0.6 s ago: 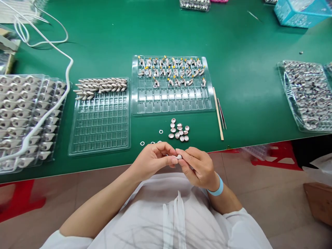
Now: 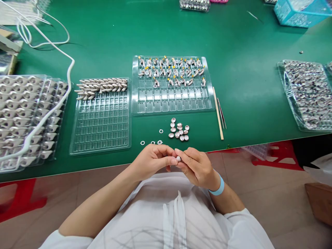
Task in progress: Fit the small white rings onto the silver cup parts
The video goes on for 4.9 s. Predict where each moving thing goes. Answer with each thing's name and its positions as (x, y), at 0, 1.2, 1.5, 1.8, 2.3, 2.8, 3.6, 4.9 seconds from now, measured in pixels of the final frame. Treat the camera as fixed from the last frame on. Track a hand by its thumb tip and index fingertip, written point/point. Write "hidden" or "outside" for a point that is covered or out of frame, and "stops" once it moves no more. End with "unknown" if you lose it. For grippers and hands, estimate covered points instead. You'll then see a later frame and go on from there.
beige and silver earbud assembly: (178, 159) (178, 162) (179, 163) (179, 163) (178, 164) (178, 160) (173, 148) (84, 94)
left hand: (180, 160)/(178, 161) (180, 164)/(179, 165) (181, 166)/(178, 168) (181, 165)/(177, 169) (179, 166)/(177, 170) (179, 163)/(177, 166) (174, 152)/(174, 149) (90, 98)/(93, 97)
right hand: (180, 165)/(178, 150) (182, 167)/(175, 155) (182, 168)/(175, 157) (184, 168)/(176, 157) (182, 171)/(177, 157) (181, 166)/(177, 153) (187, 153)/(180, 142) (190, 143)/(183, 136)

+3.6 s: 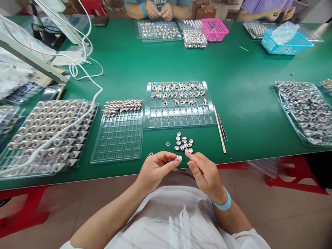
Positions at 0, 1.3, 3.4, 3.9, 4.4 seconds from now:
beige and silver earbud assembly: (179, 159) (108, 113) hidden hidden hidden
earbud stem part with yellow tab: (165, 104) (165, 104) hidden hidden (201, 162)
left hand: (179, 162)/(179, 160) (113, 115)/(114, 115) unknown
right hand: (192, 164)/(185, 153) (194, 155)/(188, 148) unknown

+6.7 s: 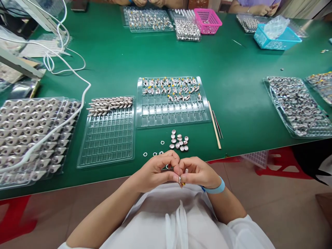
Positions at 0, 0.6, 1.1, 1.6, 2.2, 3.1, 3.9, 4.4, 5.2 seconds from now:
earbud stem part with yellow tab: (181, 178) (180, 175) (180, 176) (181, 173) (185, 165) (192, 155) (194, 154) (188, 158) (189, 159)
small silver cup part: (172, 146) (172, 146) (172, 146) (172, 146) (172, 146) (172, 146) (177, 152) (184, 157) (183, 158)
left hand: (181, 177)/(178, 179) (177, 170)/(176, 174) (176, 171)/(175, 175) (175, 171)/(174, 174) (167, 163)/(167, 166) (163, 149)/(164, 145) (175, 154)/(178, 152) (184, 160)/(184, 156) (181, 159)/(186, 158)
right hand: (181, 180)/(182, 179) (179, 175)/(182, 175) (179, 176)/(182, 177) (179, 175)/(182, 177) (187, 164)/(187, 168) (194, 153)/(193, 157) (196, 153)/(195, 157) (188, 157)/(189, 160) (187, 159)/(189, 163)

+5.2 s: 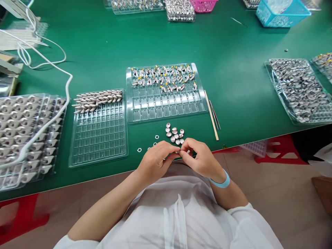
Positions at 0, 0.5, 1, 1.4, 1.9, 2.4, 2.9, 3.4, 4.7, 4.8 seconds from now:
earbud stem part with yellow tab: (185, 152) (184, 153) (185, 158) (184, 159) (182, 153) (182, 152) (182, 150) (183, 151) (182, 156) (183, 154)
left hand: (176, 153)/(181, 152) (176, 155)/(180, 154) (175, 160)/(181, 158) (174, 161)/(181, 160) (176, 158)/(176, 152) (179, 158)/(180, 155) (178, 158)/(178, 156) (179, 156)/(180, 154) (179, 160)/(183, 156) (179, 159)/(182, 155)
right hand: (183, 152)/(184, 157) (180, 154)/(183, 156) (180, 159)/(182, 161) (180, 162)/(182, 163) (180, 157)/(180, 151) (181, 157)/(179, 146) (182, 154)/(178, 144) (182, 155)/(180, 150) (180, 159)/(182, 155) (180, 157)/(181, 153)

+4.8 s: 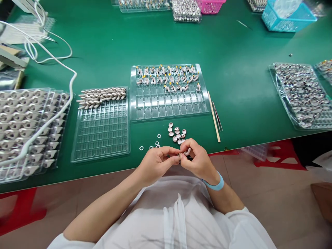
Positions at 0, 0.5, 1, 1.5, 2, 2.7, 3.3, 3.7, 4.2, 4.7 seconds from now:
small silver cup part: hidden (180, 153) (182, 156) (183, 159) (185, 161) (179, 155) (180, 156) (181, 157) (181, 158) (181, 160)
left hand: (181, 159)/(184, 155) (181, 154)/(181, 152) (179, 155)/(178, 156) (180, 157)/(181, 157) (181, 154)/(183, 156) (181, 158)/(182, 154) (177, 155)/(181, 151) (179, 153)/(182, 148) (182, 154)/(183, 149) (182, 155)/(185, 148)
right hand: (182, 157)/(183, 153) (188, 157)/(187, 142) (191, 159)/(186, 148) (191, 159)/(181, 154) (189, 155)/(187, 151) (186, 157)/(184, 149) (185, 157)/(182, 153) (187, 157)/(183, 155) (188, 157)/(186, 157) (188, 157)/(185, 157)

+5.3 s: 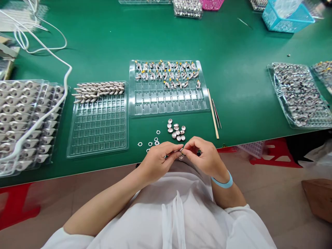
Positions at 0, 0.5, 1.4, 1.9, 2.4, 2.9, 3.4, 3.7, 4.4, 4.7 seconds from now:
earbud stem part with yellow tab: (182, 151) (180, 152) (178, 152) (174, 149) (173, 143) (176, 142) (178, 143) (180, 144) stops
small silver cup part: (181, 158) (180, 159) hidden hidden (170, 152) (174, 149) (178, 148) (181, 147) stops
left hand: (179, 153)/(186, 148) (178, 153)/(184, 149) (177, 152)/(182, 149) (174, 149)/(180, 146) (173, 142)/(177, 143) (176, 141)/(179, 139) (178, 142)/(180, 140) (178, 143)/(182, 140) (179, 146)/(181, 142) (178, 147)/(180, 143)
right hand: (185, 150)/(186, 153) (184, 151)/(181, 152) (181, 151)/(183, 153) (178, 147)/(178, 151) (188, 148)/(185, 148) (175, 158)/(181, 151) (182, 151)/(179, 149) (185, 148)/(182, 146) (186, 145)/(184, 143) (185, 145)/(184, 143)

